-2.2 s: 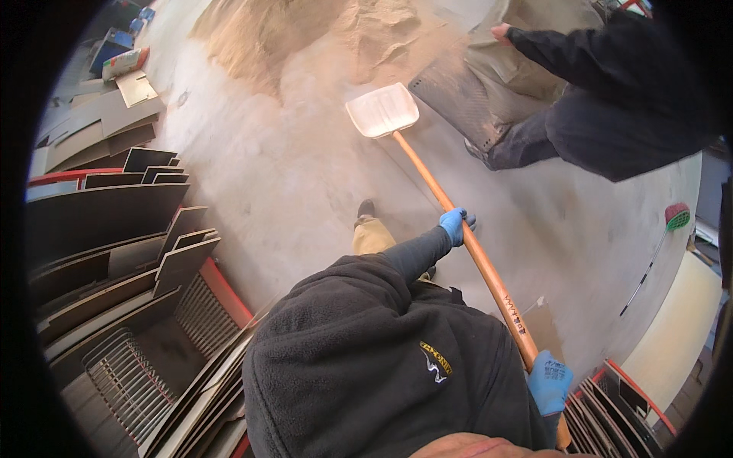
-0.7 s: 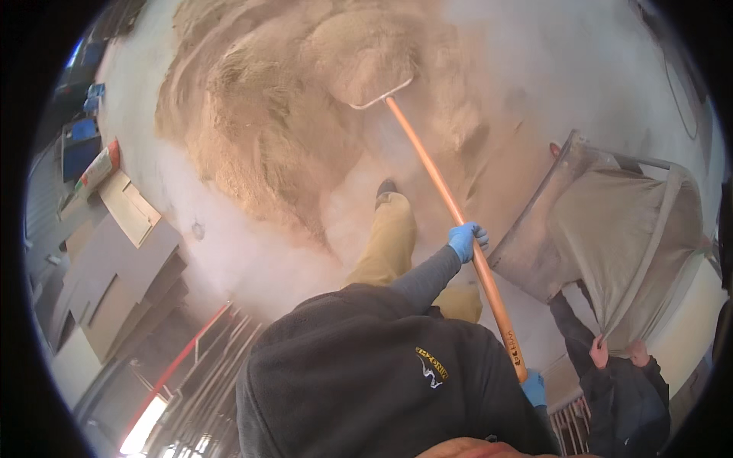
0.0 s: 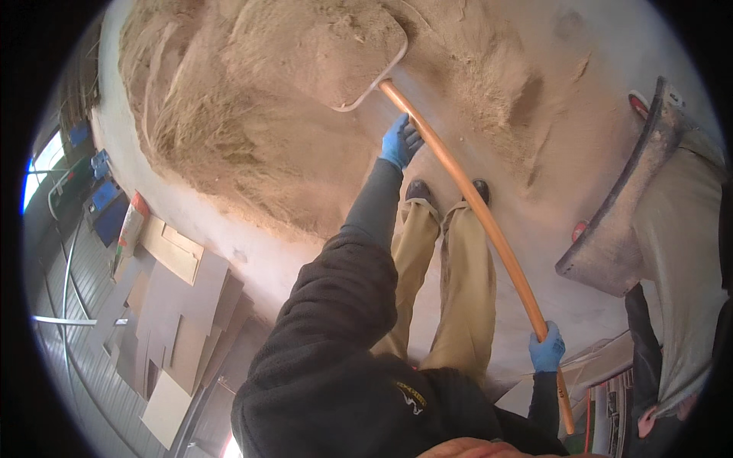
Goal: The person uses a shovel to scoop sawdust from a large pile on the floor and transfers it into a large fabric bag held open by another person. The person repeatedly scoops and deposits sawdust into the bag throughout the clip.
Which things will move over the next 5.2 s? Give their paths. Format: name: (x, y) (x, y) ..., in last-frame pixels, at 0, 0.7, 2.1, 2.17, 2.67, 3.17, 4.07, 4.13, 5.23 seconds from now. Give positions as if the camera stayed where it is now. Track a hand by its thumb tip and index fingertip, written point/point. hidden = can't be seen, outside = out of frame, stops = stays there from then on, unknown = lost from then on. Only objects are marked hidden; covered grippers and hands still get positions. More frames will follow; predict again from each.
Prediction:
white shovel with wooden handle: (454, 169) (433, 159) (474, 388) (485, 398) (588, 452) (614, 438) (634, 419) (633, 419) outside
left hand: (405, 113)/(412, 118) (403, 99)/(404, 100) (530, 265)/(527, 274) (548, 275)/(546, 283) (663, 377)/(661, 378) (668, 378)/(664, 380) (670, 313)/(664, 312) (670, 314)/(665, 309) outside
right hand: (535, 333)/(548, 323) (509, 300)/(515, 296) (440, 451)/(446, 450) (442, 455)/(447, 455) outside outside outside outside (496, 457)/outside

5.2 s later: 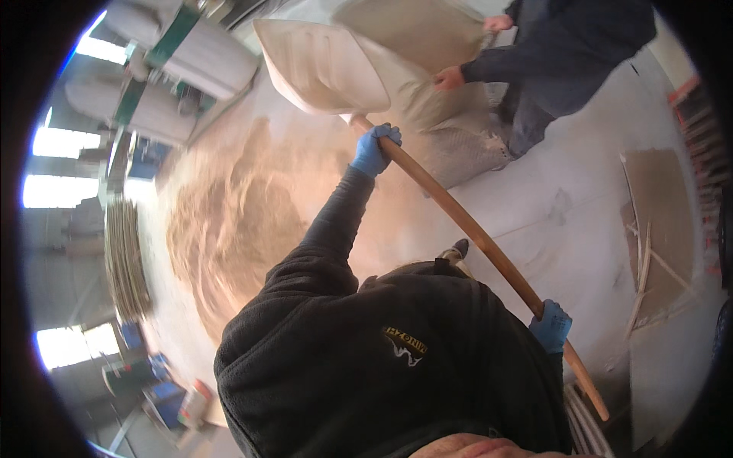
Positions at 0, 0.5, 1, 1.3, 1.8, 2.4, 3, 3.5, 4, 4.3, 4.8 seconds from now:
white shovel with wooden handle: (420, 175) (406, 319) (406, 370) (452, 390) (470, 386) (537, 389) (538, 411) (572, 409) (590, 402) stops
left hand: (386, 129)/(387, 129) (390, 292)/(394, 294) (390, 342)/(392, 342) (428, 358)/(433, 354) (443, 353)/(446, 350) (509, 343)/(514, 337) (512, 351)/(518, 347) (537, 356)/(543, 351) (543, 358)/(545, 350) stops
right hand: (540, 317)/(545, 311) (499, 354)/(500, 351) (559, 378)/(561, 374) (559, 406)/(560, 408) (549, 409)/(551, 410) (600, 434)/(603, 431) unknown

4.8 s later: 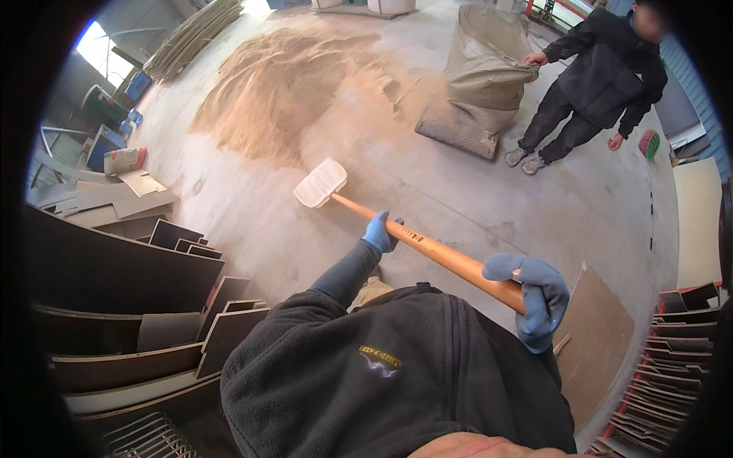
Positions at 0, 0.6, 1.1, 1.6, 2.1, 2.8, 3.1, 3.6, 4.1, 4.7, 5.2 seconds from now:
white shovel with wooden handle: (396, 230) (396, 234) (396, 234) (396, 233) (398, 232) (396, 235) (395, 236) (387, 233) (399, 229) (434, 195) (411, 127)
left hand: (386, 211)/(393, 217) (382, 213)/(388, 220) (382, 213)/(388, 220) (382, 212)/(388, 219) (384, 213)/(393, 221) (383, 214)/(390, 222) (380, 214)/(387, 223) (381, 212)/(388, 217) (401, 213)/(402, 214) (448, 201)/(447, 202) (425, 146)/(427, 148)
right hand: (525, 280)/(518, 275) (514, 293)/(503, 286) (508, 296)/(499, 293) (519, 288)/(506, 283) (517, 288)/(508, 283) (514, 295)/(501, 293) (509, 296)/(495, 293) (508, 294)/(497, 283) (550, 311)/(544, 305) (551, 307)/(550, 291) (469, 145)/(464, 123)

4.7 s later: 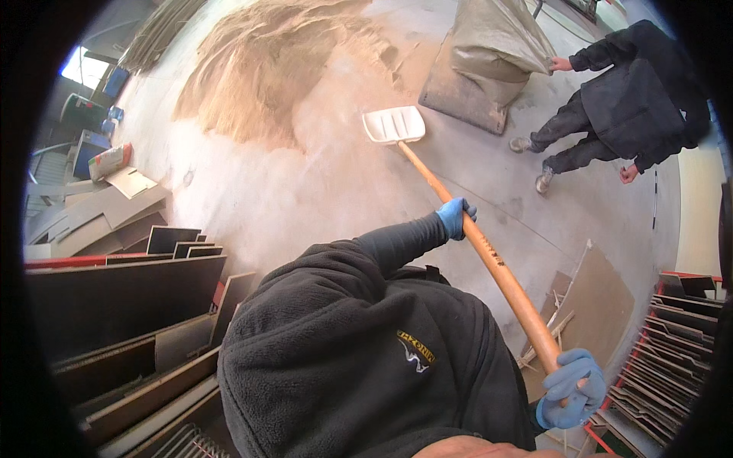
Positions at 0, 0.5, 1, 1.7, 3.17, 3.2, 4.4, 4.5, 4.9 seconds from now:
white shovel with wooden handle: (467, 224) (433, 127) (433, 24) outside (370, 9) (372, 13) outside outside outside
left hand: (470, 207)/(469, 208) (440, 136)/(442, 138) (440, 52)/(442, 53) outside (385, 34)/(383, 35) (387, 39)/(385, 40) (409, 8)/(408, 8) outside outside
right hand: (578, 392)/(581, 386) (532, 209)/(530, 181) outside outside outside/(497, 2) (503, 0)/(500, 9) outside outside outside

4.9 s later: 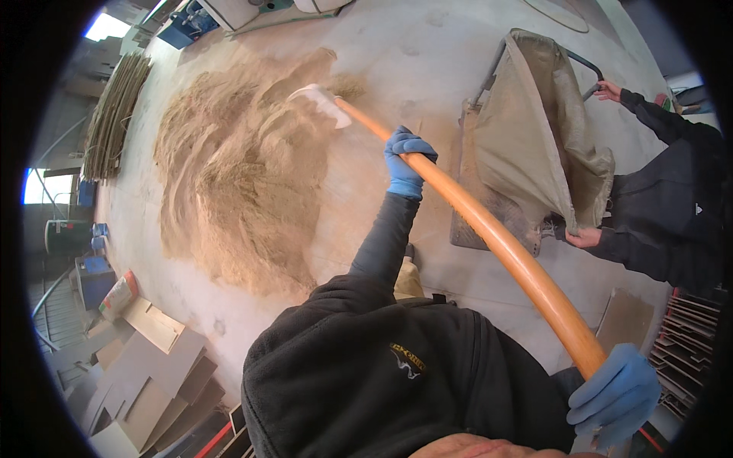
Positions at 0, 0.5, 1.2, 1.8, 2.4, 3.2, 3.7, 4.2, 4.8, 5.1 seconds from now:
white shovel with wooden handle: (415, 159) (479, 339) (480, 388) (485, 431) outside (443, 446) (431, 431) (436, 451) outside outside
large grey-green woven bag: (536, 132) (536, 132) (536, 132) (536, 132) (536, 132) (484, 353) (464, 313) (454, 314) (443, 347) (418, 345)
flat platform cart with metal handle: (493, 204) (493, 204) (493, 204) (493, 204) (493, 204) (493, 204) (493, 204) (493, 204) (431, 346) (416, 341)
left hand: (397, 139)/(393, 149) (436, 247)/(432, 258) (477, 362)/(476, 368) (482, 394)/(481, 398) (446, 391)/(414, 390) (405, 379)/(384, 379) (348, 316)/(356, 309) (332, 331)/(335, 329) (353, 383)/(341, 379) (320, 367)/(309, 363)
right hand: (593, 439)/(591, 436) (608, 448)/(606, 445) (639, 441)/(635, 438) outside outside outside outside outside outside outside

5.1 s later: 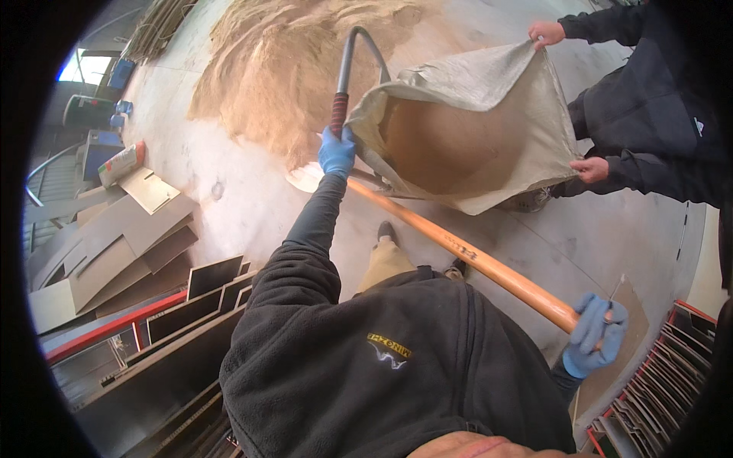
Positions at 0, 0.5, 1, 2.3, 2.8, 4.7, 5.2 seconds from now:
white shovel with wooden handle: (417, 222) (385, 184) (372, 140) (364, 118) (377, 154) (295, 50) (304, 30)
large grey-green woven bag: (460, 132) (444, 79) (437, 59) (452, 20) (452, 20) (454, 0) (445, 11)
flat platform cart with metal handle: (435, 199) (447, 166) (428, 143) (445, 109) stops
left hand: (348, 128)/(334, 130) (338, 47)/(327, 46) (346, 3)/outside (342, 122)/(332, 134) (367, 143)/(368, 157) (311, 48)/(319, 49) (306, 23)/(324, 36)
right hand: (616, 322)/(609, 318) (650, 332)/(638, 320) (625, 186)/(646, 181) (679, 167)/(667, 158) (659, 211)/(641, 199) (444, 41)/(460, 38) (438, 39)/(443, 48)

